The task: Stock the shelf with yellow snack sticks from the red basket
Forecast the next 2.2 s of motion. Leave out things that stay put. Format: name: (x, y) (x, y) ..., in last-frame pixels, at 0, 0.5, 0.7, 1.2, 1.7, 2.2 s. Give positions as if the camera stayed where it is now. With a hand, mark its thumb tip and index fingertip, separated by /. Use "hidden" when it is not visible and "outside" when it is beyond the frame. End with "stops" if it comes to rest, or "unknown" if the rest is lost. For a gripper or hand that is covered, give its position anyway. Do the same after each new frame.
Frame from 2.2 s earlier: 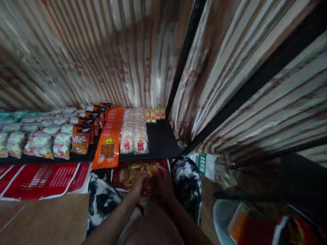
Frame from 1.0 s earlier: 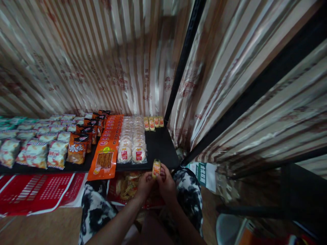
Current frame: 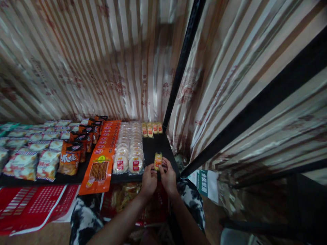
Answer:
yellow snack stick packet: (158, 161) (160, 156) (160, 153) (160, 147) (160, 139) (159, 133)
left hand: (154, 172)/(156, 165) (156, 163)/(158, 160) (157, 160)/(159, 157) (158, 152)/(160, 151) (159, 145)/(160, 141) (157, 140)/(157, 138)
right hand: (161, 166)/(162, 158) (161, 163)/(162, 154) (160, 161)/(163, 152) (161, 152)/(163, 145) (160, 143)/(163, 138) (158, 137)/(162, 132)

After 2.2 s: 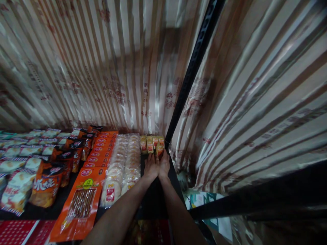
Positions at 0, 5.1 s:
left hand: (157, 160)/(157, 156) (138, 238)/(139, 237)

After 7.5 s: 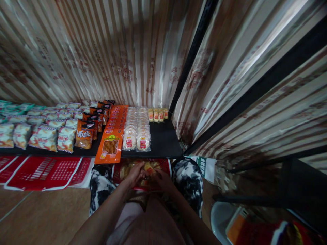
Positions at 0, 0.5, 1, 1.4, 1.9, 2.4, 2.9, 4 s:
yellow snack stick packet: (150, 169) (152, 169) (156, 166) (158, 156) (163, 147) (166, 140) (169, 135) (171, 120)
left hand: (144, 162)/(146, 166) (145, 160)/(148, 165) (155, 166)/(155, 166) (158, 157)/(158, 156) (161, 152)/(160, 149) (163, 147)/(164, 144) (166, 141)/(166, 138) (170, 128)/(169, 124)
right hand: (153, 173)/(150, 171) (157, 170)/(156, 166) (159, 162)/(159, 156) (161, 155)/(162, 149) (163, 152)/(163, 148) (168, 145)/(167, 141) (169, 141)/(170, 135) (169, 127)/(172, 122)

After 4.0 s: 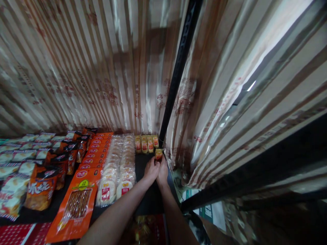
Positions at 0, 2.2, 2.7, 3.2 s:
yellow snack stick packet: (159, 154) (156, 145) stops
left hand: (159, 163)/(158, 157) (166, 159)/(165, 151) (155, 160)/(159, 158) (156, 185)/(159, 180)
right hand: (157, 162)/(161, 154) (156, 156)/(155, 148) (157, 159)/(156, 150) (157, 182)/(154, 173)

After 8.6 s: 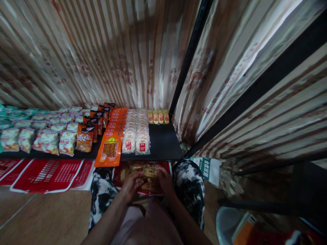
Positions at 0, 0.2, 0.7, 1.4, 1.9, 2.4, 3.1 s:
yellow snack stick packet: (150, 173) (152, 172) (155, 168) (157, 169) (158, 166) (159, 161) (162, 151)
left hand: (140, 174)/(142, 172) (141, 173)/(144, 170) (145, 168)/(147, 165) (148, 167)/(151, 165) (150, 166)/(151, 169) (157, 168)/(155, 172) (160, 160)/(157, 158)
right hand: (158, 171)/(155, 170) (159, 169)/(156, 169) (158, 173)/(157, 168) (163, 169)/(160, 169) (164, 164)/(164, 162) (161, 157)/(164, 151) (162, 154)/(162, 150)

